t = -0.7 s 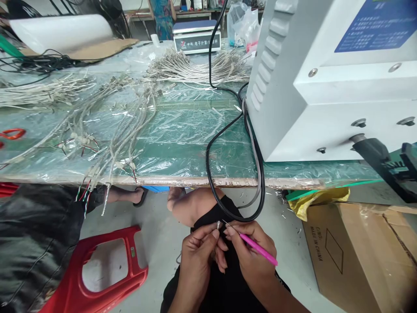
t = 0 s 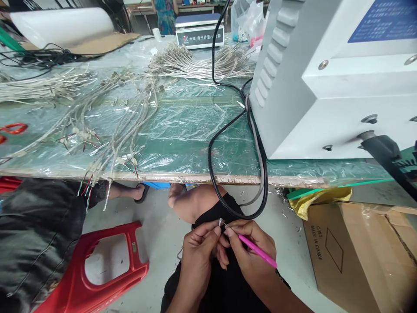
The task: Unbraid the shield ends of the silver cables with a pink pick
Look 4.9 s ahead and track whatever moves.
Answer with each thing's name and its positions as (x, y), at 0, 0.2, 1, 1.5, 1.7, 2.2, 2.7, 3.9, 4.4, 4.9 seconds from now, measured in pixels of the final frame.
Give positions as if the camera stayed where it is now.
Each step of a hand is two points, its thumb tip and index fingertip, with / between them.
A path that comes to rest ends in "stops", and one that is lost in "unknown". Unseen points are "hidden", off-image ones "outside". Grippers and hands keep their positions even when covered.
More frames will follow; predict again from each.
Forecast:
pink pick: (253, 247) (253, 248) (256, 251) (253, 250) (253, 249) (264, 243) (264, 251) (260, 260) (259, 258) (257, 255)
silver braided cable: (218, 229) (219, 229) (219, 229) (219, 229) (219, 229) (217, 237) (228, 243) (222, 238) (223, 238) (226, 239)
left hand: (221, 225)/(225, 222) (222, 227)/(226, 224) (220, 225)/(226, 225) (221, 226)/(227, 226) (222, 226)/(228, 226) (218, 232)/(225, 227) (234, 242)/(235, 235) (225, 239)/(225, 223) (226, 239)/(225, 223) (229, 239)/(227, 223)
right hand: (231, 229)/(232, 235) (231, 228)/(230, 234) (232, 230)/(233, 237) (231, 231)/(232, 238) (230, 231)/(230, 237) (239, 226)/(236, 226) (232, 228)/(235, 229) (234, 234)/(234, 241) (236, 233)/(235, 239) (236, 231)/(233, 235)

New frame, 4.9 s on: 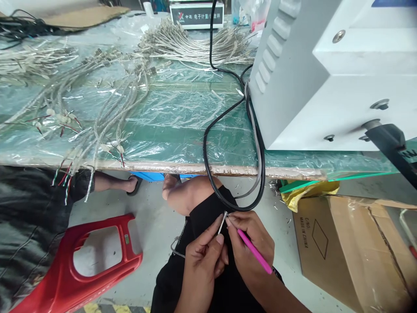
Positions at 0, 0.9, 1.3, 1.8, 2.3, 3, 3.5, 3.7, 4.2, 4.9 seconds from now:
pink pick: (251, 247) (254, 253) (254, 253) (254, 247) (258, 242) (256, 247) (259, 255) (256, 256) (254, 257) (254, 250)
right hand: (231, 223)/(227, 228) (231, 229)/(229, 236) (230, 228)/(230, 237) (232, 223)/(229, 230) (235, 218)/(235, 223) (233, 224)/(231, 230) (234, 230)/(231, 234) (231, 233)/(229, 241) (231, 231)/(229, 239) (237, 221)/(233, 225)

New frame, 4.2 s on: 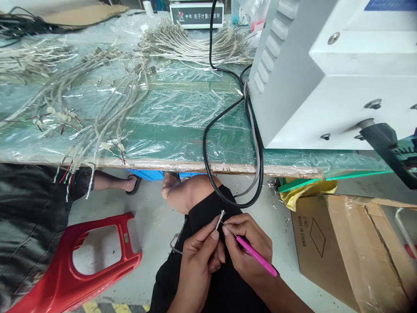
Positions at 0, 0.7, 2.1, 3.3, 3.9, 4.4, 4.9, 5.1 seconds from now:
pink pick: (252, 252) (252, 246) (261, 243) (249, 250) (253, 243) (259, 251) (263, 256) (257, 251)
left hand: (218, 230)/(221, 215) (220, 231)/(220, 215) (216, 232)/(221, 228) (218, 228)/(222, 229) (220, 233)/(225, 233) (218, 234)/(223, 236) (219, 229)/(226, 231) (218, 229)/(225, 223)
right hand: (229, 227)/(228, 236) (235, 218)/(232, 222) (235, 221)/(234, 225) (225, 227)/(223, 234) (233, 219)/(230, 222) (233, 230)/(232, 234) (234, 231)/(234, 236) (231, 226)/(229, 231)

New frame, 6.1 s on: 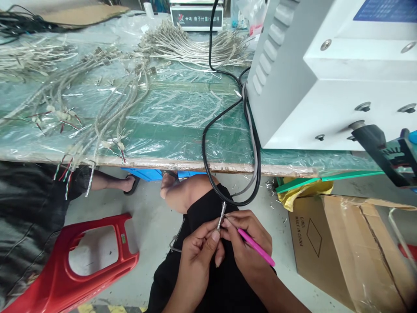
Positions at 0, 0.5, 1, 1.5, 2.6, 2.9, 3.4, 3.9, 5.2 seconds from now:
pink pick: (252, 243) (258, 236) (261, 241) (258, 240) (274, 231) (275, 251) (259, 254) (260, 252) (256, 250)
silver braided cable: (218, 227) (220, 228) (216, 229) (219, 236) (215, 233) (216, 232) (219, 230) stops
left hand: (219, 231)/(225, 217) (220, 228)/(228, 219) (215, 231)/(224, 225) (217, 236)/(228, 236) (214, 232)/(222, 230) (216, 232)/(225, 227) (219, 233)/(226, 225) (223, 234)/(226, 223) (221, 234)/(226, 221)
right hand: (227, 223)/(225, 226) (235, 215)/(231, 216) (237, 219)/(239, 223) (229, 219)/(235, 216) (252, 205)/(254, 201) (262, 223)/(241, 208) (231, 235)/(235, 236) (230, 234)/(235, 236) (230, 229)/(232, 232)

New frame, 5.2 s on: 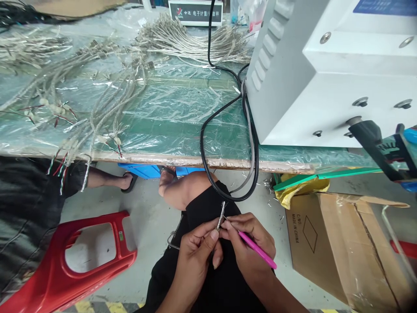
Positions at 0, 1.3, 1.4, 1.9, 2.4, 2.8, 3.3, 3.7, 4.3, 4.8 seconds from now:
pink pick: (253, 245) (254, 260) (254, 260) (253, 254) (254, 239) (263, 222) (255, 258) (255, 256) (256, 236) (259, 218)
silver braided cable: (218, 228) (218, 230) (218, 230) (218, 229) (218, 230) (218, 230) (218, 230) (218, 230) (219, 231) (218, 238)
left hand: (219, 229)/(224, 217) (219, 232)/(224, 223) (219, 231)/(224, 223) (219, 233)/(225, 223) (220, 232)/(227, 224) (218, 231)/(227, 227) (219, 233)/(225, 225) (219, 232)/(225, 225) (221, 234)/(226, 225) (218, 240)/(226, 234)
right hand: (227, 225)/(229, 228) (226, 234)/(230, 243) (226, 235)/(230, 245) (228, 230)/(230, 236) (229, 218)/(231, 223) (239, 205)/(242, 211) (227, 235)/(231, 244) (228, 233)/(231, 243) (230, 219)/(231, 224) (234, 205)/(237, 213)

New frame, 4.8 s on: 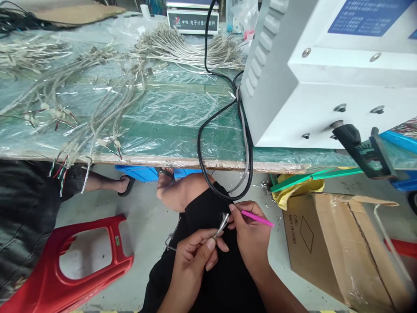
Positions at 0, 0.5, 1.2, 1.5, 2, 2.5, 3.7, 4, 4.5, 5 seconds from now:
pink pick: (254, 217) (259, 244) (260, 247) (254, 240) (250, 234) (250, 233) (245, 254) (241, 247) (245, 262) (234, 282)
silver braided cable: (216, 237) (213, 238) (216, 244) (212, 244) (210, 243) (208, 245) (199, 233) (202, 238) (203, 234) (200, 240)
left hand: (215, 239)/(223, 233) (211, 239)/(207, 232) (211, 245)/(209, 244) (208, 244)/(204, 244) (208, 241)/(205, 239) (208, 244)/(205, 239) (196, 231)/(194, 230) (203, 234)/(197, 237) (204, 234)/(210, 244) (199, 238)/(207, 258)
right hand: (230, 205)/(234, 213) (239, 218)/(230, 213) (240, 219)/(226, 210) (226, 222)/(224, 206) (227, 219)/(218, 208) (220, 225)/(215, 225) (216, 229)/(209, 229) (209, 233)/(203, 225) (211, 230)/(206, 234) (214, 239)/(205, 237)

